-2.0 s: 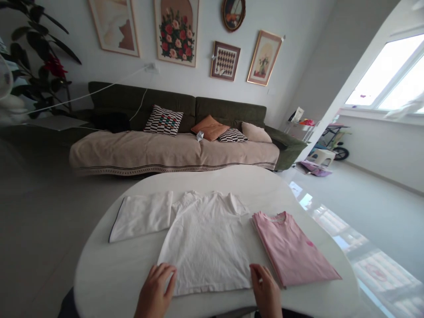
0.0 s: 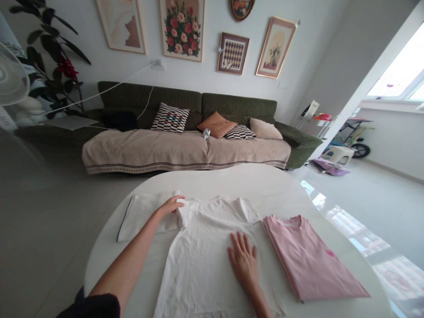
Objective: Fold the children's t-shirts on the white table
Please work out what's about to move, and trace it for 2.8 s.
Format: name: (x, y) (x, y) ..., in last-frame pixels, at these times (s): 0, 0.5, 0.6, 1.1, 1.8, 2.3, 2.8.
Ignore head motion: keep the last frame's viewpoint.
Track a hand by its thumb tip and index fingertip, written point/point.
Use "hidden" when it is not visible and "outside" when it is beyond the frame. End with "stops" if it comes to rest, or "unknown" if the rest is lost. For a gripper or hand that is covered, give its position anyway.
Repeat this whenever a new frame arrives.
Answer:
white t-shirt with colorful mountain print: (212, 252) (211, 252) (212, 250) (213, 242) stops
left hand: (185, 205)/(186, 201) (167, 207)/(163, 206) (163, 204)/(162, 201) (215, 213)/(207, 202) (199, 250)/(200, 232) stops

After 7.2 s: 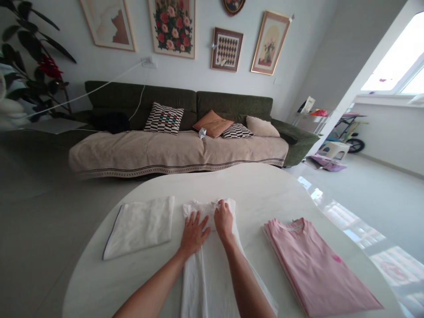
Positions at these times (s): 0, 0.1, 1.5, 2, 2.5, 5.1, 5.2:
white t-shirt with colorful mountain print: (212, 258) (209, 257) (214, 272) (213, 269) (213, 268) (218, 294) (219, 299)
left hand: (209, 230)/(208, 217) (207, 230)/(207, 218) (207, 231)/(207, 220) (206, 212)/(205, 214) (212, 206)/(211, 205) unknown
right hand: (221, 212)/(219, 207) (211, 215)/(210, 211) outside (229, 299)/(229, 271) (228, 298)/(229, 270) outside (255, 293)/(246, 283)

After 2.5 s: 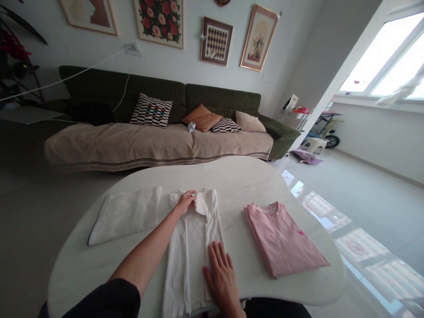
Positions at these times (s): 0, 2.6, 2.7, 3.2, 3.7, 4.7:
white t-shirt with colorful mountain print: (195, 247) (197, 265) (197, 267) (196, 247) stops
right hand: (206, 268)/(209, 247) (236, 302)/(226, 293) (227, 260)/(221, 254) (216, 217)/(214, 218) (203, 229)/(204, 218) (212, 258)/(215, 241)

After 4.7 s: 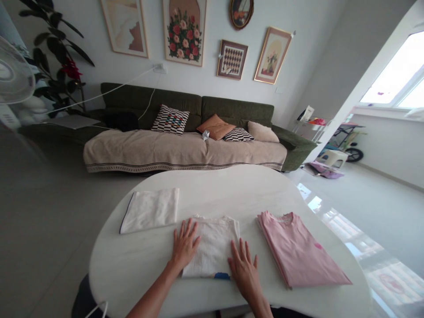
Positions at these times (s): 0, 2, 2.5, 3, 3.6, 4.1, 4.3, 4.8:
white t-shirt with colorful mountain print: (212, 247) (240, 254) (316, 242) (311, 238) (306, 247) stops
white number 7 jersey with navy trim: (152, 209) (152, 209) (152, 209) (152, 209) (152, 209) (155, 223) (162, 245) (175, 251)
left hand: (198, 238)/(198, 224) (212, 244)/(208, 229) (288, 243)/(276, 221) (284, 244)/(266, 224) (203, 223)/(204, 215) (167, 232)/(166, 232) (161, 227)/(163, 222) (203, 263)/(209, 269)

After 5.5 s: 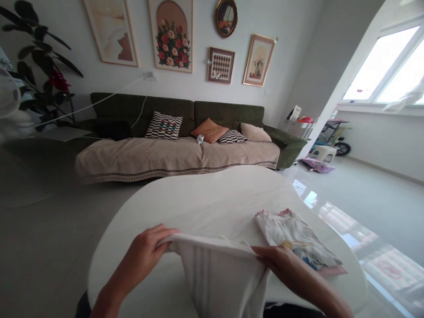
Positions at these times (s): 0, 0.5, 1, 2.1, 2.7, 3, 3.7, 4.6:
white number 7 jersey with navy trim: (219, 274) (218, 202) (206, 238) (209, 238) (200, 231) (201, 182) (206, 242) (205, 243)
left hand: (172, 237)/(181, 231) (163, 234)/(173, 212) (177, 275)/(186, 268) (167, 255)/(168, 253) (143, 175)/(141, 174) (127, 176)/(123, 174) (150, 285)/(156, 278) (186, 220)/(184, 219)
right hand: (262, 251)/(251, 252) (276, 249)/(271, 230) (252, 282)/(252, 272) unknown

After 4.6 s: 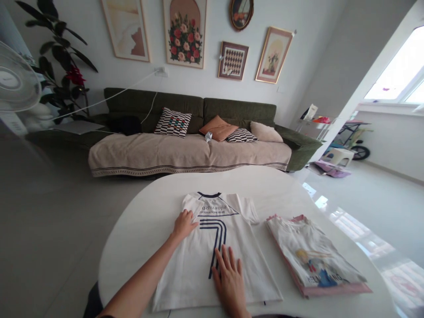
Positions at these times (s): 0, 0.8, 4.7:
left hand: (194, 219)/(192, 218) (163, 208)/(165, 207) (203, 212)/(201, 202)
right hand: (215, 267)/(215, 250) (201, 274)/(200, 258) (240, 207)/(240, 206)

